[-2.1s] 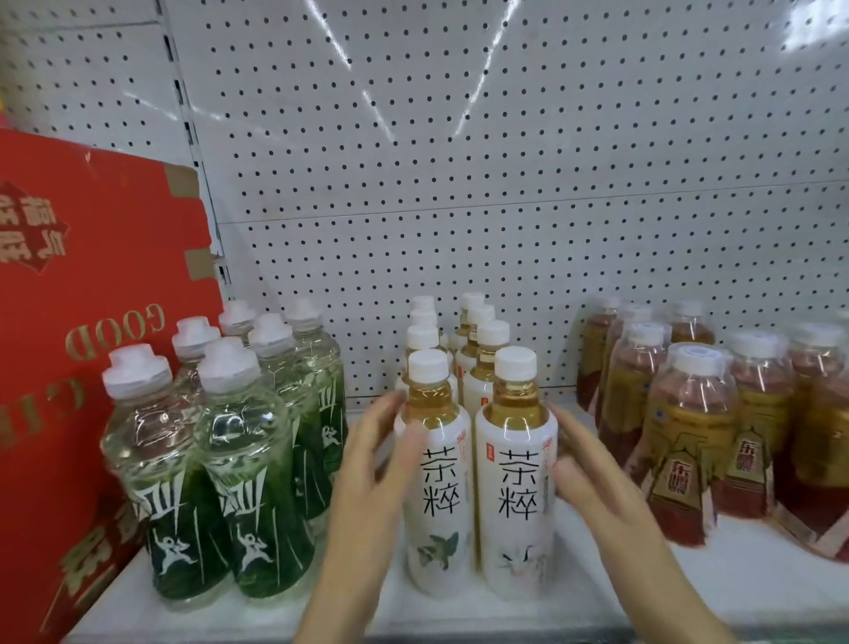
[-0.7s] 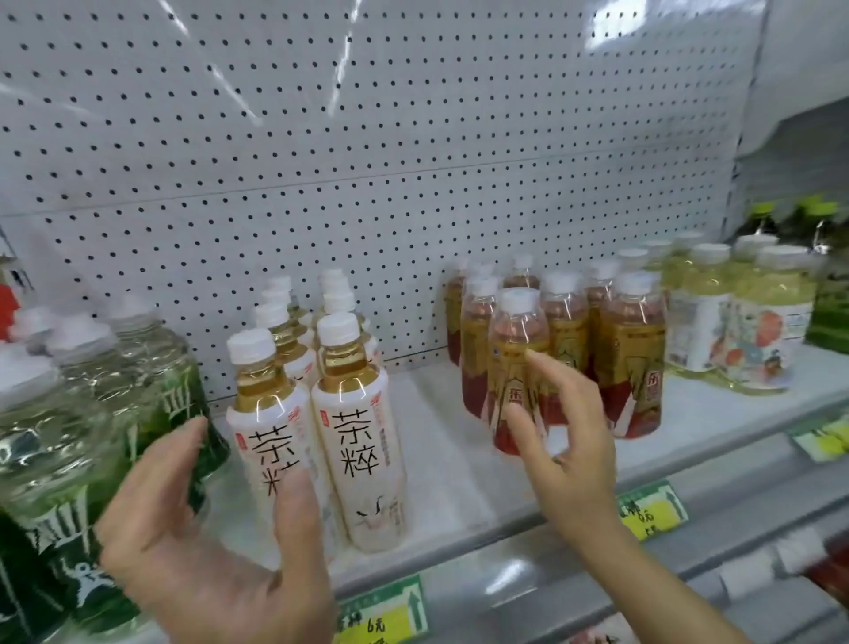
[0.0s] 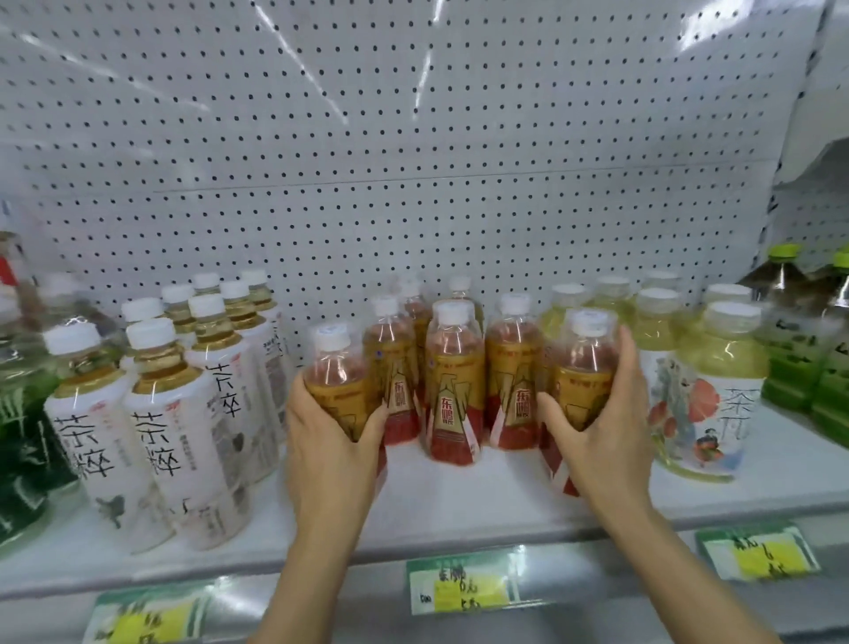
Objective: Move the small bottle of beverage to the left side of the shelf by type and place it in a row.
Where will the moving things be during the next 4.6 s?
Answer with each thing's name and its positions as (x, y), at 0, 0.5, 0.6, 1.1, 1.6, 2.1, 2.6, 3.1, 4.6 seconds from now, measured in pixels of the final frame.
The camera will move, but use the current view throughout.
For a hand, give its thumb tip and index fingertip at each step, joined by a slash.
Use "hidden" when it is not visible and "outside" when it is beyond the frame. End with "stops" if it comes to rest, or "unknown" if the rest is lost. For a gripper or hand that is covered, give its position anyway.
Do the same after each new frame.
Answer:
gold and red energy drink bottle: (341, 405) (327, 427) stops
gold and red energy drink bottle: (393, 372) (393, 372) (393, 372) (353, 370) (329, 345) stops
gold and red energy drink bottle: (454, 385) (454, 385) (454, 385) (454, 370) (471, 348) (503, 313) (512, 331) stops
gold and red energy drink bottle: (584, 398) (604, 401) stops
gold and red energy drink bottle: (415, 325) (415, 325) (415, 325) (415, 325) (415, 325) (408, 324) (393, 330) (405, 321) (386, 301)
gold and red energy drink bottle: (460, 295) (460, 295) (460, 295) (460, 295) (460, 295) (460, 295) (461, 328) (459, 343) (440, 328)
left hand: (386, 405)/(310, 365) (395, 279)/(382, 241) (417, 295)/(404, 267) (360, 338)/(340, 304) (363, 325)/(341, 297) (410, 310)/(415, 285) (391, 317)/(403, 290) (402, 314)/(407, 288) (423, 294)/(413, 270)
right hand: (537, 391)/(627, 322) (524, 341)/(540, 290) (458, 332)/(464, 284) (440, 328)/(442, 296) (470, 306)/(481, 275) (509, 298)/(517, 272) (460, 293)/(456, 265) (445, 305)/(450, 283) (503, 316)/(510, 301)

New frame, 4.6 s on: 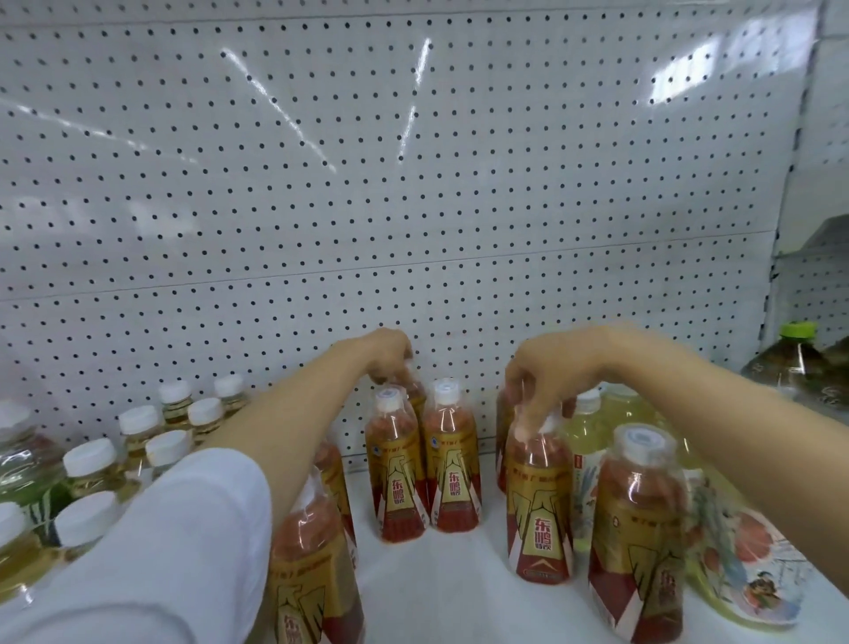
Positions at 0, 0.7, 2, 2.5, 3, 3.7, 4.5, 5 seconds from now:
gold and red energy drink bottle: (312, 578) (312, 578) (312, 578) (331, 598) (398, 588) (392, 613) outside outside
gold and red energy drink bottle: (329, 478) (329, 478) (329, 478) (329, 478) (329, 478) (329, 478) (311, 501) (306, 518)
gold and red energy drink bottle: (540, 498) (487, 510) (469, 427) stops
gold and red energy drink bottle: (638, 531) (638, 531) (638, 531) (620, 552) (490, 588) (476, 609) outside outside
gold and red energy drink bottle: (413, 402) (316, 337) (392, 441) stops
left hand: (418, 387)/(407, 355) (316, 221)/(323, 208) (298, 586)/(228, 544) outside/(301, 588) (456, 618)/(359, 566) (461, 610)/(378, 564) (353, 517)/(271, 479) (347, 522)/(293, 502)
right hand: (512, 436)/(517, 408) (479, 458)/(459, 412) (654, 591)/(713, 532) (578, 591)/(644, 528) (454, 601)/(516, 524) (442, 587)/(499, 512) (512, 369)/(531, 337) (491, 381)/(510, 362)

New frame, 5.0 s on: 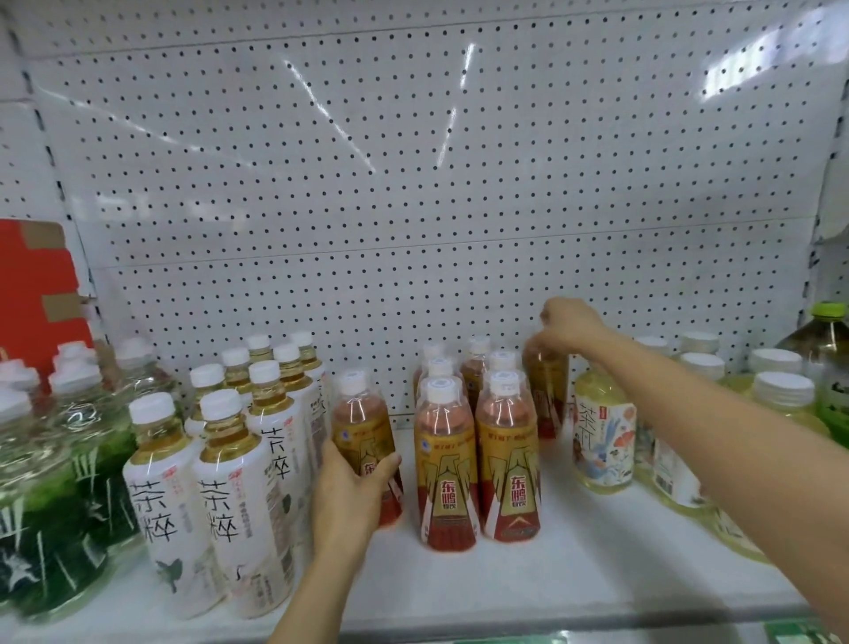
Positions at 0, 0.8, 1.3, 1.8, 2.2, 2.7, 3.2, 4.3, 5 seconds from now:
gold and red energy drink bottle: (363, 445) (440, 510) (444, 508) (446, 504) (446, 505) (458, 466) stops
gold and red energy drink bottle: (545, 378) (553, 488) (521, 494) (517, 492) (517, 498) (521, 514) stops
yellow grapefruit tea bottle: (776, 432) (776, 432) (776, 432) (776, 432) (776, 432) (776, 432) (776, 432) outside outside
yellow grapefruit tea bottle: (692, 445) (692, 445) (692, 445) (692, 445) (692, 445) (692, 445) (692, 445) (628, 476) (594, 483)
left hand: (398, 451)/(352, 434) (484, 537)/(428, 479) (462, 579)/(435, 505) (471, 565)/(429, 480) (488, 574)/(448, 457) (494, 567)/(409, 444) (680, 389)/(662, 358) (643, 420)/(658, 386) (666, 362)/(629, 324)
right hand: (525, 345)/(543, 330) (534, 416)/(524, 385) (507, 553)/(527, 472) (502, 552)/(524, 469) (489, 548)/(507, 436) (542, 540)/(564, 464) (760, 492)/(820, 434) (826, 484)/outside (777, 347)/(764, 303)

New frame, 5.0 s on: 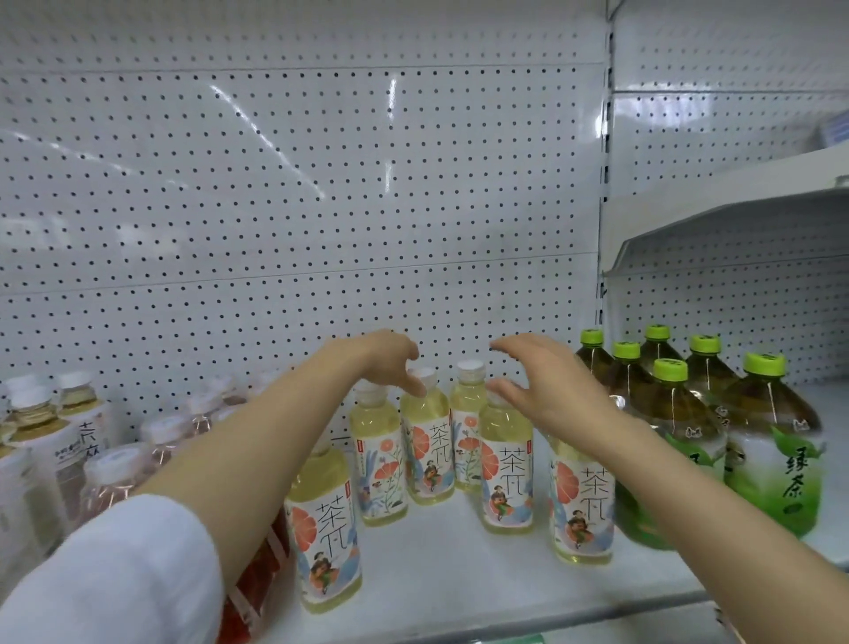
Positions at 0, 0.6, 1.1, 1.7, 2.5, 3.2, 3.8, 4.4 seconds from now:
yellow grapefruit tea bottle: (582, 491) (582, 491) (582, 491) (582, 491) (582, 491) (582, 491) (582, 491) (583, 472)
yellow grapefruit tea bottle: (322, 524) (322, 524) (322, 524) (322, 524) (322, 524) (322, 524) (322, 524) (325, 504)
yellow grapefruit tea bottle: (378, 454) (378, 454) (378, 454) (378, 454) (380, 457) (403, 472) (424, 464) (423, 463)
yellow grapefruit tea bottle: (427, 438) (428, 437) (426, 439) (422, 441) (411, 388) stops
yellow grapefruit tea bottle: (468, 422) (468, 422) (471, 423) (463, 429) (449, 430) stops
yellow grapefruit tea bottle: (505, 461) (532, 442) (532, 445) (532, 445) (523, 453) (482, 460) stops
left hand: (426, 393)/(415, 355) (430, 392)/(406, 383) (430, 392)/(403, 383) (425, 397)/(410, 386) (393, 419)/(376, 398) (416, 407)/(405, 396) (434, 415)/(414, 384) (365, 545)/(303, 496)
right hand: (486, 379)/(489, 337) (521, 398)/(523, 381) (450, 379)/(474, 375) (461, 397)/(453, 376) (515, 416)/(513, 389) (475, 421)/(466, 387) (469, 410)/(466, 373) (547, 515)/(593, 461)

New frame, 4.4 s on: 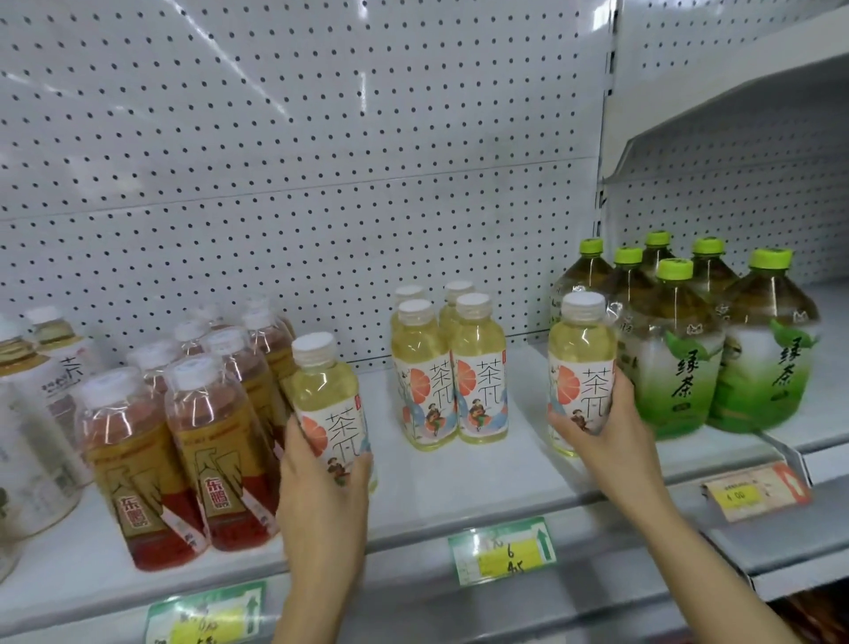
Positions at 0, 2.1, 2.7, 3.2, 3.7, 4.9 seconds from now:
yellow grapefruit tea bottle: (582, 376) (505, 415) (506, 415) (505, 412) (503, 412) (514, 410)
yellow grapefruit tea bottle: (329, 418) (438, 426) (438, 425) (438, 420) (437, 423) (448, 420)
yellow grapefruit tea bottle: (424, 376) (424, 376) (412, 334) stops
yellow grapefruit tea bottle: (479, 369) (479, 369) (473, 328) (476, 340) stops
large green tea bottle: (670, 352) (670, 352) (670, 352) (670, 352) (670, 352) (698, 353)
left hand: (372, 454)/(307, 413) (384, 320)/(395, 304) (389, 326)/(437, 324) (447, 412)/(399, 348) (453, 429)/(411, 363) (677, 354)/(643, 293)
right hand: (547, 417)/(592, 366) (512, 313)/(493, 303) (485, 335)/(488, 356) (527, 384)/(514, 349) (518, 418)/(512, 381) (784, 350)/(795, 288)

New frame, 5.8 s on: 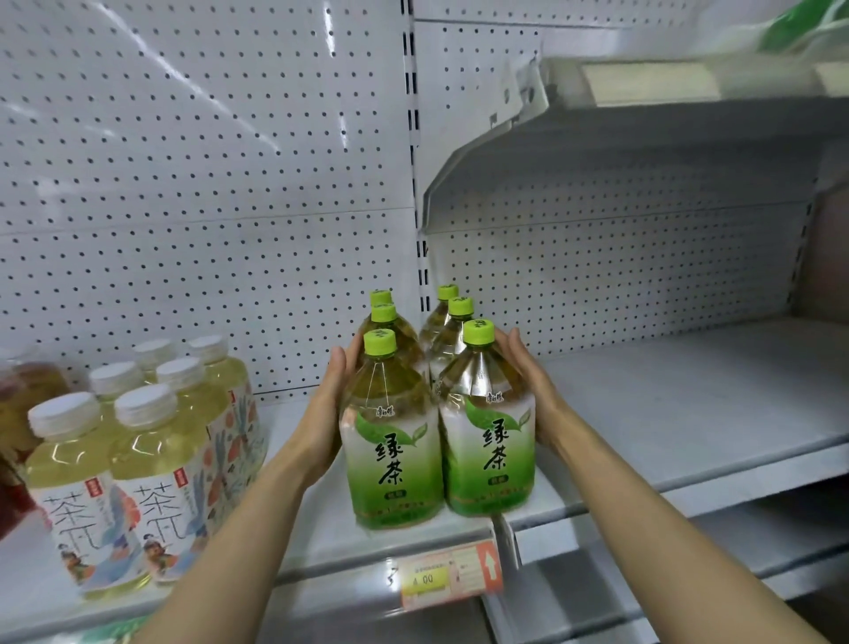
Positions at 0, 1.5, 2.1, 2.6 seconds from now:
left hand: (343, 345)/(376, 339) (327, 348)/(360, 345) (415, 443)/(347, 372) (388, 521)/(341, 426)
right hand: (507, 328)/(473, 329) (524, 318)/(492, 316) (479, 420)/(513, 355) (470, 450)/(533, 388)

